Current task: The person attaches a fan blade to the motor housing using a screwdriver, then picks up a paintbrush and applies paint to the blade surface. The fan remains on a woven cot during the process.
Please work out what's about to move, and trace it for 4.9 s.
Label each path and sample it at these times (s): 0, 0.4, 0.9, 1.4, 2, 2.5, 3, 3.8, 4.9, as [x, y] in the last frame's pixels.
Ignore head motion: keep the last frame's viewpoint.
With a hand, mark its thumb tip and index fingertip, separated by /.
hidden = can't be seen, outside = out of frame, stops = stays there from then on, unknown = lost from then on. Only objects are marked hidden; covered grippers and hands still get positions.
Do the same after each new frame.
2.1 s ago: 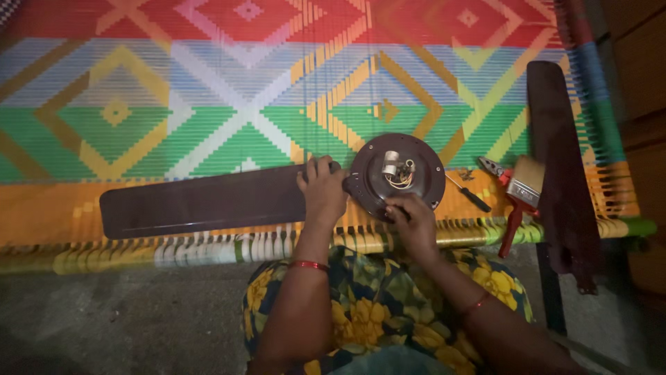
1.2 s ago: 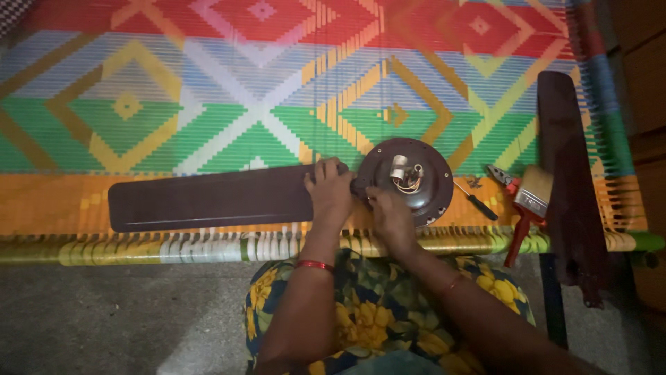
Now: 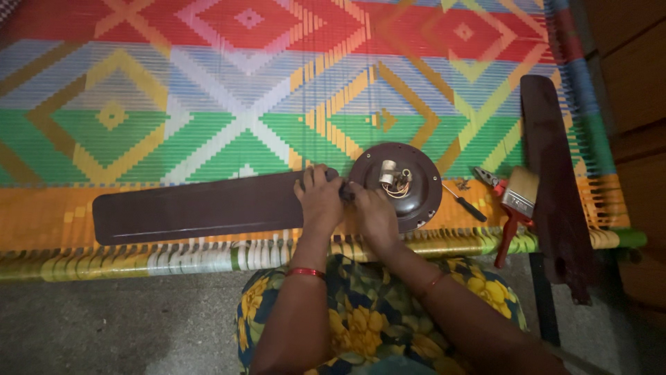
left hand: [333, 197]/[342, 183] [335, 194]/[344, 182] [340, 202]/[343, 181] [347, 202]/[351, 194] [349, 200]/[352, 196] [347, 199]/[351, 194] [347, 202]/[351, 197] [348, 204]/[351, 197] [340, 200]/[353, 196]
right hand: [357, 205]/[354, 183] [362, 214]/[354, 191] [375, 232]/[371, 212] [366, 235]/[357, 202] [367, 232]/[357, 203] [367, 232]/[358, 205] [367, 231]/[357, 205] [366, 230]/[356, 204] [361, 235]/[355, 208]

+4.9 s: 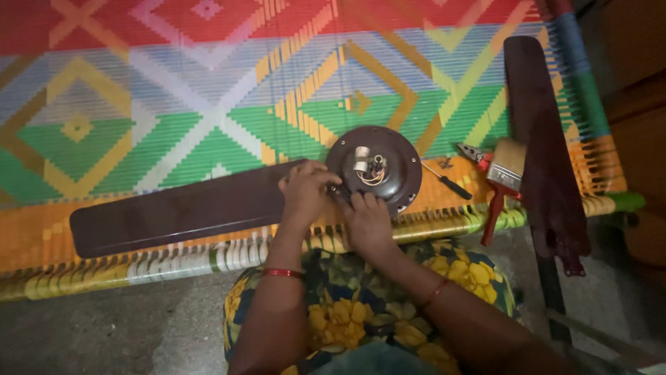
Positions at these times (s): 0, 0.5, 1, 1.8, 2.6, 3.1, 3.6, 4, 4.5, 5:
black-handled screwdriver: [446, 181] [446, 181] [446, 181] [446, 181] [446, 181] [446, 181] [446, 181] [446, 177] [465, 158] [421, 173]
dark brown fan blade: [194, 209] [197, 210] [198, 210] [198, 208] [201, 209] [198, 210] [204, 210] [203, 211] [207, 213] [199, 214]
left hand: [325, 190]/[338, 185] [332, 192]/[334, 189] [332, 194]/[334, 188] [328, 189]/[333, 180] [332, 193]/[333, 187] [313, 185]/[300, 160] [304, 182]/[291, 158] [308, 184]/[296, 161] [326, 192]/[315, 166] [325, 193]/[325, 170]
right hand: [348, 223]/[340, 196] [350, 218]/[338, 195] [349, 218]/[338, 194] [345, 225]/[339, 193] [347, 219]/[337, 195] [348, 219]/[336, 192] [462, 177]/[466, 166] [448, 178]/[463, 180] [469, 164]/[478, 159] [423, 184]/[427, 180]

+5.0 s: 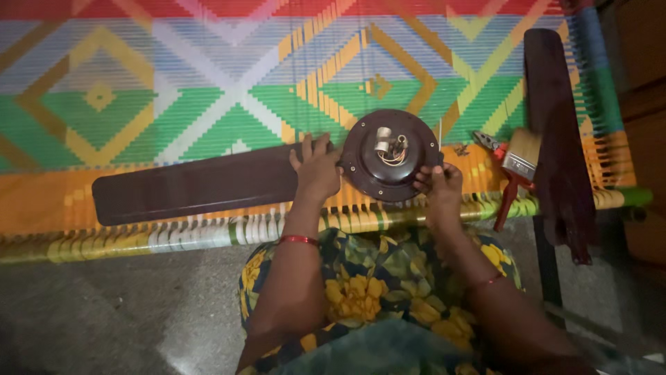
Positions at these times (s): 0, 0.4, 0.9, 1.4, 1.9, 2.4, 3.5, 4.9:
black-handled screwdriver: [440, 154] [431, 152] [434, 143] [438, 144] [424, 141] [393, 156] [384, 168] [379, 165]
dark brown fan blade: [215, 184] [214, 185] [220, 182] [228, 184] [226, 185] [231, 186] stops
left hand: [340, 171]/[342, 149] [341, 174]/[344, 153] [346, 175]/[347, 167] [355, 176]/[356, 163] [356, 176]/[358, 159] [354, 178]/[356, 154] stops
right hand: [438, 167]/[442, 164] [431, 167]/[441, 161] [434, 159]/[444, 154] [442, 158]/[450, 153] [429, 152]/[443, 138] [406, 163]/[412, 142] [393, 172]/[390, 147] [383, 176]/[382, 157]

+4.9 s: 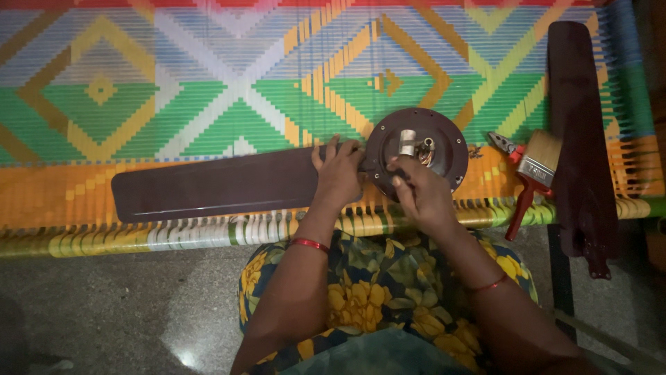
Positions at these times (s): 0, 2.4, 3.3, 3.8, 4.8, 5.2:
black-handled screwdriver: [393, 171] [387, 166] [377, 167] [377, 164] [382, 171] [376, 172]
left hand: [365, 178]/[364, 154] outside [382, 173]/[380, 157] [377, 172]/[386, 141] [386, 174]/[381, 163] [387, 178]/[383, 167]
right hand: [396, 179]/[394, 159] [383, 178]/[389, 148] [393, 172]/[386, 149] [404, 172]/[389, 159] [389, 174]/[391, 159] [407, 170]/[390, 155]

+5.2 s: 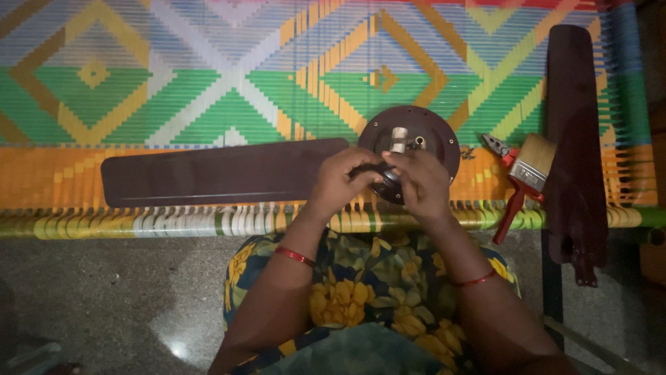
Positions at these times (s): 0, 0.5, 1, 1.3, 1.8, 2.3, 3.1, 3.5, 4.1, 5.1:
black-handled screwdriver: [373, 169] [381, 165] [382, 168] [379, 168] [373, 163] [361, 151] [352, 154] [353, 161] [355, 157] [357, 162]
left hand: [383, 175]/[379, 165] [380, 171]/[386, 158] [389, 177]/[381, 157] [383, 171]/[382, 161] [379, 169]/[381, 161] [365, 157]/[364, 134] [335, 144]/[347, 134] [342, 141]/[355, 144] [345, 145]/[354, 138] [353, 150]/[349, 147]
right hand: [403, 169]/[387, 152] [385, 172]/[397, 154] [384, 174]/[390, 159] [398, 173]/[389, 157] [419, 161]/[412, 152] [457, 147]/[465, 138] [447, 149]/[460, 133] stops

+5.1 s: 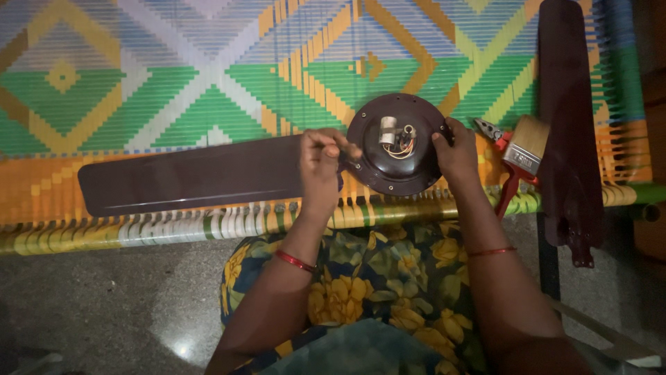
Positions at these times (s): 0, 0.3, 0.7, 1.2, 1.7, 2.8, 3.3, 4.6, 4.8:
left hand: [335, 144]/[332, 140] [342, 142]/[343, 137] [329, 135]/[350, 143] [341, 139]/[346, 158] [354, 146]/[348, 168] [331, 140]/[344, 159] [346, 147]/[354, 167] [317, 143]/[315, 129] [320, 140]/[319, 135]

